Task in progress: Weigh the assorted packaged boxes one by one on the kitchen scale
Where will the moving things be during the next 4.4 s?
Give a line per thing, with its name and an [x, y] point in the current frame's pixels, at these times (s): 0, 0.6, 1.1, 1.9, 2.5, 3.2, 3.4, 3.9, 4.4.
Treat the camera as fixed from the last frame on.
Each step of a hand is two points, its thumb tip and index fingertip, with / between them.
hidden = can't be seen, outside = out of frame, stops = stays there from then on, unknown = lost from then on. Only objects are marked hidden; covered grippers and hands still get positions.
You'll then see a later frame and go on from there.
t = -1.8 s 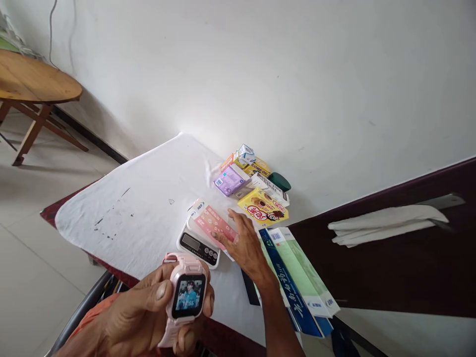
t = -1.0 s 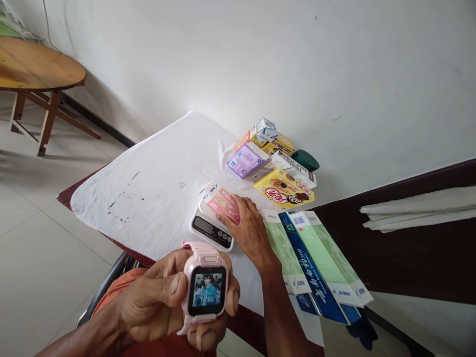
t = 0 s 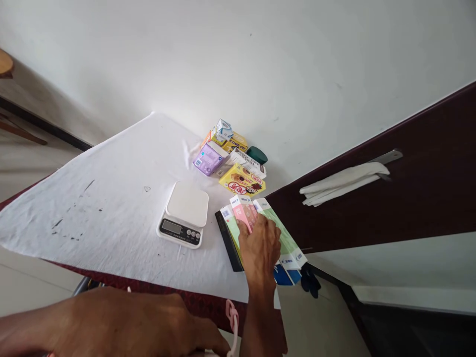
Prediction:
pink smartwatch: [232, 335] [166, 263] [162, 260] [171, 260] [170, 261] [178, 262] stops
pink toothpaste box: [246, 216] [246, 221] [252, 232] [252, 232] [252, 232] [252, 232] [254, 235] [239, 202] [193, 195]
left hand: outside [165, 263]/[165, 260] [141, 254]/[146, 257] [182, 236]/[198, 210] [204, 230]/[226, 207] [238, 220]/[267, 219] [243, 218]/[265, 220] [228, 204]/[239, 195] [184, 199]/[190, 187]
right hand: [243, 218]/[251, 215] [238, 220]/[247, 208] [175, 275]/[173, 260] [197, 257]/[199, 245] [183, 267]/[189, 264] [195, 275]/[200, 271] [196, 275]/[202, 275] [200, 273]/[206, 273] [200, 272]/[208, 275]

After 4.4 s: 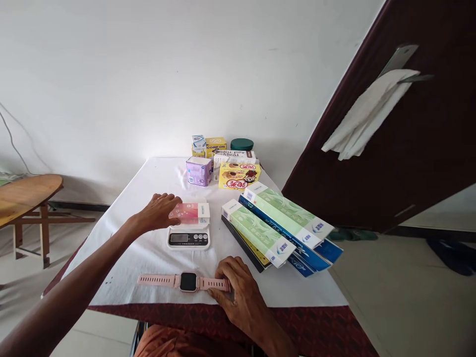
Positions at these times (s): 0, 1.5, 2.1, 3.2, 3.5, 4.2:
pink toothpaste box: [186, 213] [155, 173] stops
light green toothpaste box: [257, 232] [257, 232] [257, 232] [185, 202] [185, 212] [187, 211]
left hand: [178, 220]/[181, 207] [158, 179]/[153, 172] [234, 228]/[248, 206] [174, 209]/[176, 196] [174, 218]/[177, 206] [176, 220]/[180, 207]

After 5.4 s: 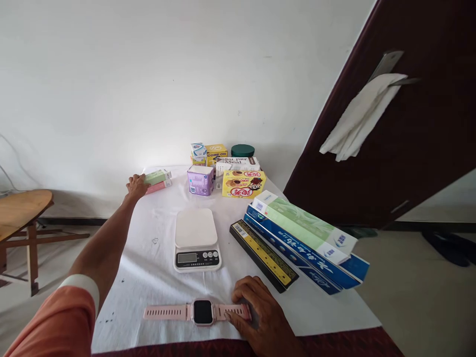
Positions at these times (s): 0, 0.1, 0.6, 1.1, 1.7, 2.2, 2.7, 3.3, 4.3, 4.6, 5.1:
black and yellow box: [263, 255] [263, 255] [263, 255] [275, 263] [197, 226] [194, 228] [172, 208] [153, 170] [149, 173] stops
light green toothpaste box: [303, 225] [303, 225] [303, 225] [303, 225] [303, 225] [303, 225] [303, 225] [303, 225] [303, 225] [311, 226] [250, 207]
right hand: [233, 307]/[237, 309] [234, 308]/[238, 309] [232, 318]/[236, 311] [232, 319]/[240, 312] [231, 316]/[239, 314] [232, 315]/[238, 313] [232, 312]/[237, 312] [237, 314]/[239, 310] stops

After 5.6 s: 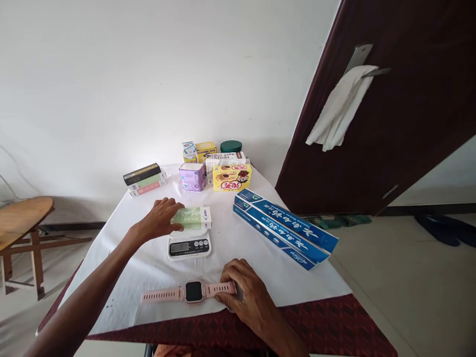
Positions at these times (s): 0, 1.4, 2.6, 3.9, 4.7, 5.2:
light green toothpaste box: [186, 216] [145, 194] stops
blue toothpaste box: [286, 220] [286, 220] [291, 220] [184, 221] [141, 181] [141, 186]
left hand: [180, 227]/[185, 212] [143, 200]/[142, 190] [266, 222]/[278, 208] [173, 230]/[182, 212] [135, 189]/[137, 179] [134, 192]/[137, 182]

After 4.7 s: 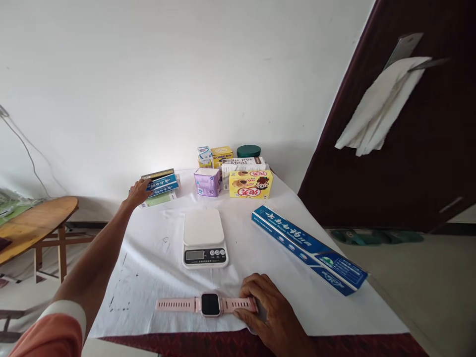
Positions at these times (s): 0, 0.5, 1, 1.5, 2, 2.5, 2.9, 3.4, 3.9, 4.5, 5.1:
pink smartwatch: [210, 304] [210, 303] [209, 303] [208, 302] [209, 302] [209, 303] [203, 303] [218, 296] stops
blue toothpaste box: [307, 248] [307, 248] [307, 248] [307, 248] [302, 240] [205, 222] [202, 224] [200, 225] [201, 226] [153, 181] [154, 180]
left hand: [151, 192]/[153, 182] [150, 195]/[153, 185] [154, 192]/[156, 184] [271, 231]/[288, 210] [279, 236]/[289, 228] [193, 227]/[199, 217] [192, 231]/[197, 220] [195, 233]/[202, 215] [194, 232]/[201, 218] [151, 189]/[152, 180] [158, 186]/[157, 173]
right hand: [242, 306]/[245, 308] [242, 305]/[245, 307] [241, 306]/[245, 306] [241, 308]/[248, 308] [242, 310]/[250, 308] [240, 308]/[247, 308] [229, 301]/[237, 313] [248, 290]/[245, 288] [251, 264]/[254, 275] stops

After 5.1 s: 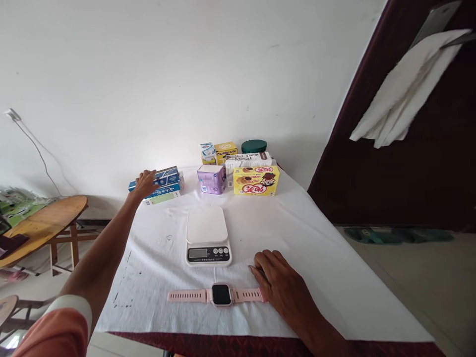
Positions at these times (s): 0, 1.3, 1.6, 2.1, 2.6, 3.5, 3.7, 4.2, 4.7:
purple packet: [211, 179] [202, 181] [205, 213] [206, 217] [197, 215] [139, 206] [135, 205] stops
left hand: [160, 185]/[159, 172] [198, 188]/[194, 174] [203, 215]/[202, 197] [198, 214]/[190, 172] [194, 226]/[186, 198] [144, 209]/[116, 195] [165, 191]/[140, 171] [252, 183]/[249, 159] [251, 186]/[252, 173]

